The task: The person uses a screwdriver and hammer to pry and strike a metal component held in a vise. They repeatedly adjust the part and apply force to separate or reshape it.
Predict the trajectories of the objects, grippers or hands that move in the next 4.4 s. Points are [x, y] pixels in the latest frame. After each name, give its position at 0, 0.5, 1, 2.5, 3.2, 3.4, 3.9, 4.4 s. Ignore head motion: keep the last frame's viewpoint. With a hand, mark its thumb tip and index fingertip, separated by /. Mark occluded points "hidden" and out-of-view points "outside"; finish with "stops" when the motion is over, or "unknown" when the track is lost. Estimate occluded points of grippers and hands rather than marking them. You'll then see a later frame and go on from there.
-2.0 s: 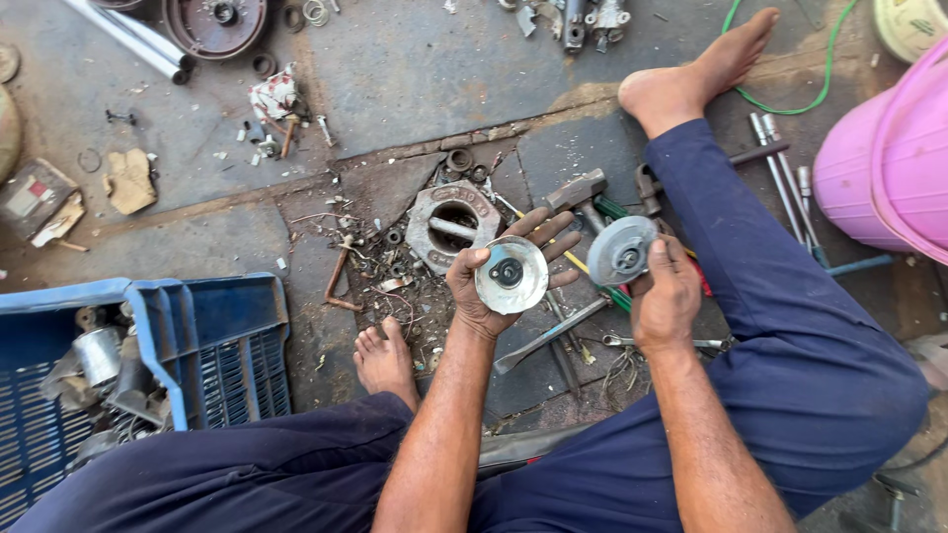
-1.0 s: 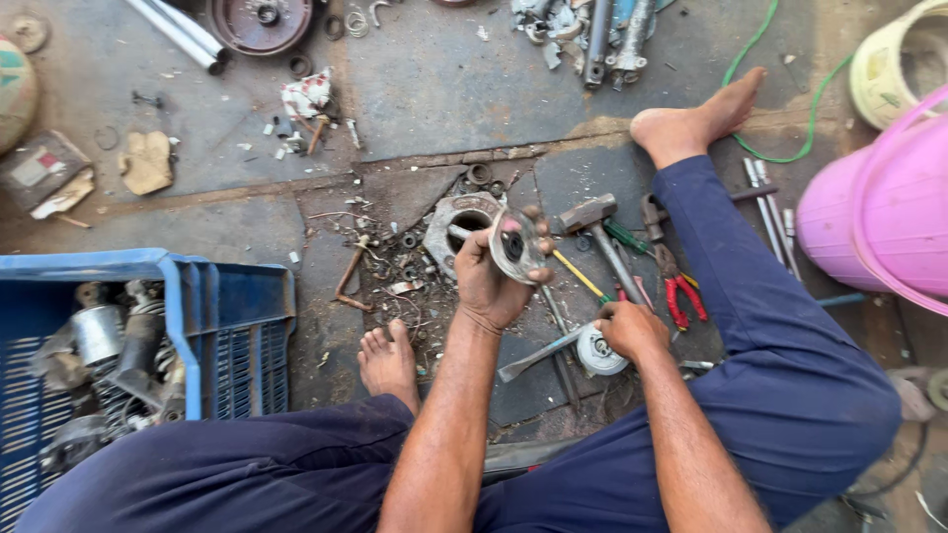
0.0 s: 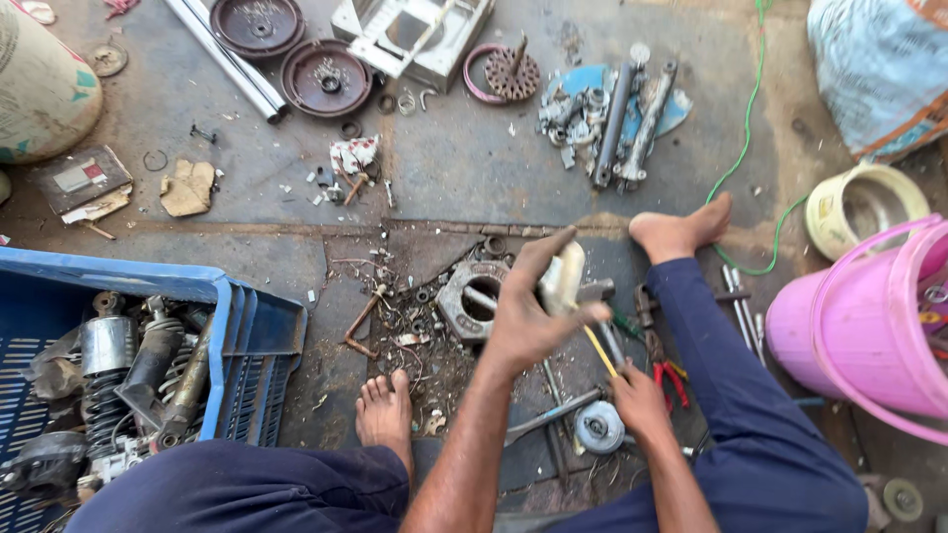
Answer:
shiny silver dished metal disc: [561, 278] [519, 259] [523, 265] hidden hidden hidden hidden hidden
long yellow screwdriver with green handle: [601, 352] [651, 341] [617, 375] [791, 343] [801, 385] [823, 404] [916, 405] [919, 375]
left hand: [609, 319]/[570, 230] [487, 241]/[540, 209] [467, 227]/[550, 216] [670, 401]/[668, 391] [623, 333]/[614, 303] [636, 334]/[627, 305] [648, 364]/[636, 332] [665, 374]/[650, 339]
right hand: [614, 377]/[613, 378] [673, 438]/[664, 405] [666, 463]/[669, 427] [852, 344]/[823, 335] [742, 373]/[721, 328] [752, 387]/[733, 339] [812, 407]/[748, 339] [778, 384]/[731, 330]

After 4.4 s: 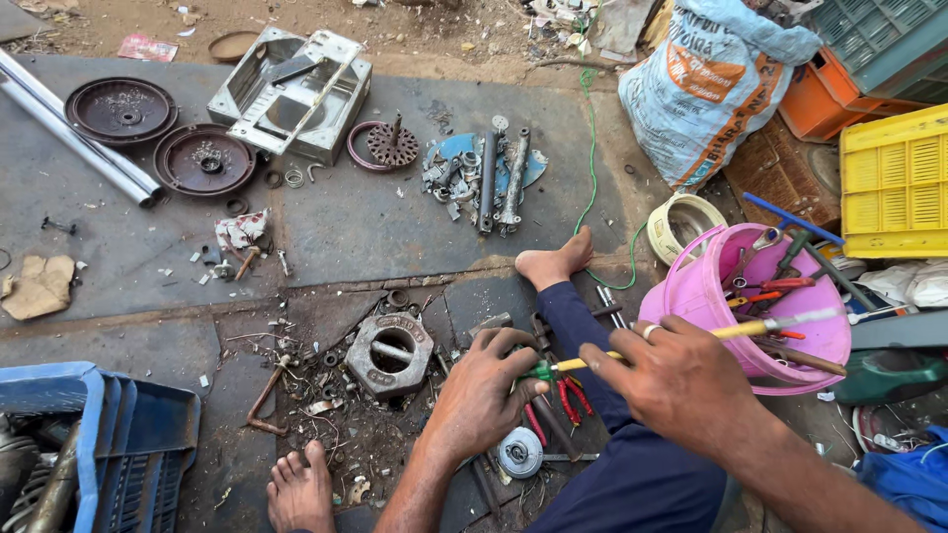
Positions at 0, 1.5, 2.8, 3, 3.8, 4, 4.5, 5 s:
shiny silver dished metal disc: hidden [439, 327] [429, 324] [425, 327] [424, 340] [419, 338] [408, 337] [411, 331]
long yellow screwdriver with green handle: [674, 345] [518, 404] [564, 401] [564, 399] [596, 383] [598, 371] [613, 348] [609, 326]
left hand: [549, 389]/[535, 365] [391, 300]/[448, 280] [415, 311]/[463, 296] [409, 315]/[455, 297] [418, 330]/[453, 319] [413, 323]/[447, 317] [401, 321]/[437, 316] [400, 311]/[433, 302]
right hand: [624, 378]/[585, 344] [592, 445]/[579, 417] [644, 468]/[613, 434] [665, 473]/[633, 439] [703, 427]/[701, 432] [705, 420]/[708, 394] [716, 385]/[712, 375] [699, 350]/[704, 325]

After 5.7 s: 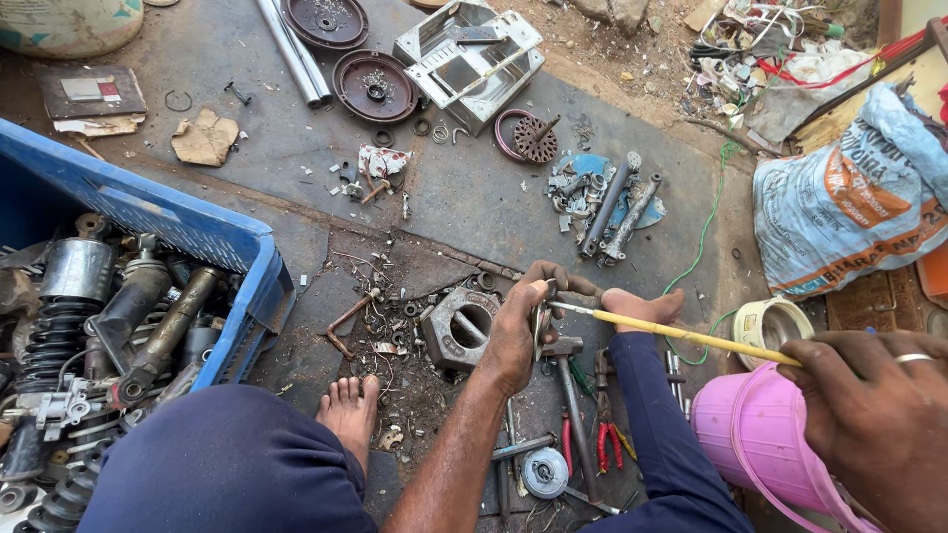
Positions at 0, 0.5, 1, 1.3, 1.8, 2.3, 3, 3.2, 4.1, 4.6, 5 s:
shiny silver dished metal disc: [542, 315] [535, 315] [535, 318] [529, 317] [505, 307] [502, 308] [524, 317] [529, 318] [566, 303] [561, 299] [548, 297]
long yellow screwdriver with green handle: [718, 343] [708, 328] [709, 334] [707, 332] [680, 318] [556, 337] [567, 331] [583, 333] [620, 333] [549, 341] [540, 340]
small round metal cap: hidden hidden hidden hidden hidden hidden hidden [497, 328] [524, 334] [527, 337] [518, 336]
left hand: [543, 283]/[568, 286] [535, 281]/[559, 282] [531, 283]/[553, 284] [527, 285]/[549, 286] [493, 267]/[528, 267] [469, 265]/[518, 271] [484, 278]/[523, 286] [485, 285]/[513, 289] [525, 301]/[548, 288] [523, 297]/[547, 300] [514, 304]/[536, 296]
right hand: [790, 368]/[795, 347] [761, 344]/[752, 314] [708, 353]/[708, 309] [696, 346]/[685, 316] [673, 315]/[661, 295] [530, 343]/[534, 335] [535, 340]/[538, 332] [550, 334]/[558, 339] [581, 317]/[590, 322] [535, 340]/[542, 325] [536, 341]/[542, 333]

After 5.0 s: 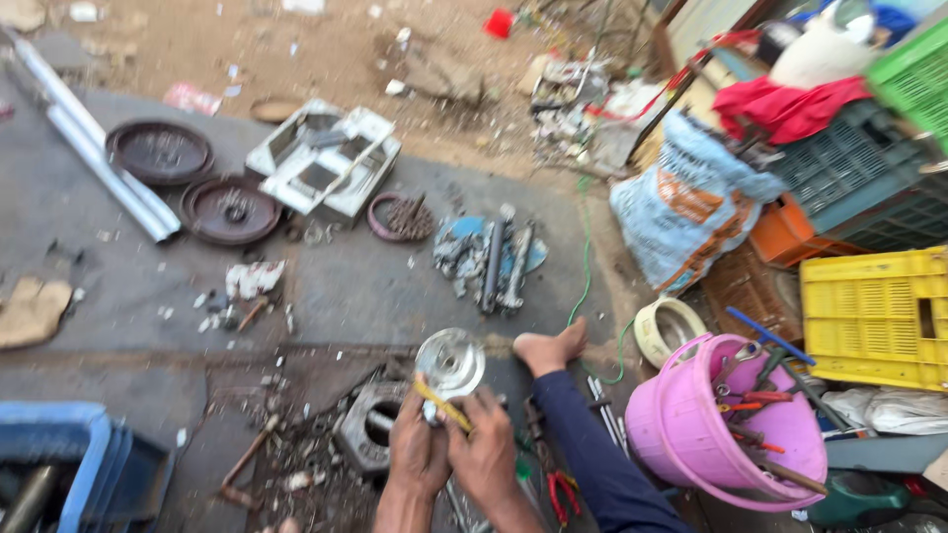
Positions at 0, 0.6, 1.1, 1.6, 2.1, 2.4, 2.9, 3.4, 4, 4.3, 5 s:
shiny silver dished metal disc: [450, 363] [459, 365] [491, 369] hidden hidden hidden [489, 390] [490, 431] [479, 419] [469, 401] outside
long yellow screwdriver with green handle: [450, 412] [617, 427] outside outside outside outside [680, 507] [540, 434] [538, 432] [500, 444] [488, 423]
small round metal cap: [431, 413] [449, 411] [477, 413] hidden hidden hidden [468, 429] [449, 460] hidden hidden hidden
left hand: [419, 380]/[439, 365] [426, 373]/[451, 352] [460, 368]/[483, 349] unknown
right hand: [446, 414]/[449, 403] [579, 422]/[564, 416] outside outside outside outside [638, 502]/[623, 492] [503, 436]/[500, 434] [507, 443]/[514, 420] [485, 443]/[490, 437] outside

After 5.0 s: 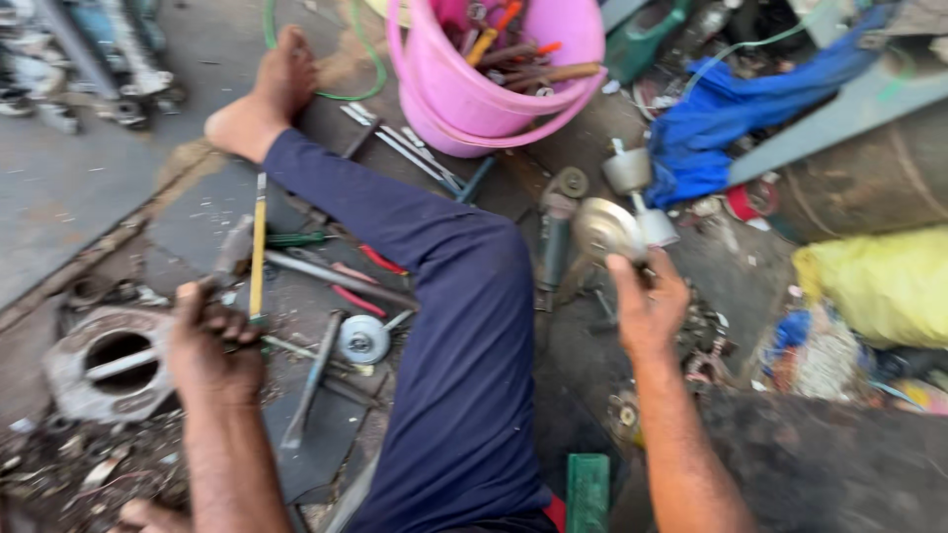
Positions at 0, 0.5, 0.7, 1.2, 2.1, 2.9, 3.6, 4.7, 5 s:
shiny silver dished metal disc: [610, 234] [630, 333] [662, 268] [228, 264] hidden hidden hidden hidden hidden
small round metal cap: hidden [203, 344] hidden hidden [80, 330] [116, 280] [216, 236] hidden hidden
left hand: [186, 288]/[207, 293] [155, 296]/[179, 297] [162, 302]/[186, 293] [129, 337]/[113, 330] [38, 314]/[54, 301] [55, 297]/[74, 259] outside/[47, 247] [154, 323]/[139, 297] [164, 306]/[145, 291]
right hand: [615, 269]/[621, 262] [650, 330]/[654, 333] [605, 263]/[611, 262] [222, 251]/[225, 231] [150, 251]/[139, 227] [131, 276]/[121, 264] [233, 232]/[220, 225] [658, 333]/[662, 333] [589, 246]/[591, 248]

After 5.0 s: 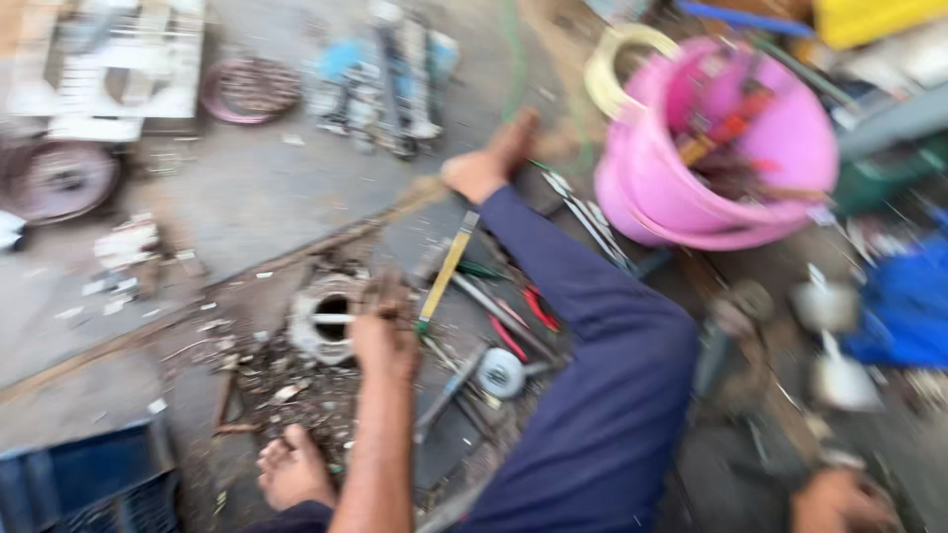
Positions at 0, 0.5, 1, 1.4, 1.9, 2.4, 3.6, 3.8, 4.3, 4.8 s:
blue-grey round metal plate with dark hub: [501, 373] [501, 373] [501, 373] [501, 373] [501, 373] [501, 373] [501, 373] [501, 373] [468, 382] [331, 300]
left hand: [375, 295]/[367, 279] [378, 312]/[372, 294] [335, 300]/[336, 281] [335, 292]/[333, 245] [296, 300]/[322, 228] [335, 314]/[341, 293] unknown
right hand: [764, 379]/[765, 383] [468, 265]/[465, 268] [386, 144]/[386, 148] [377, 260]/[372, 249] [370, 288]/[368, 275] [318, 261]/[325, 250] [481, 319]/[476, 312] [496, 360]/[507, 335] [470, 383]/[468, 365] [357, 312]/[352, 275]

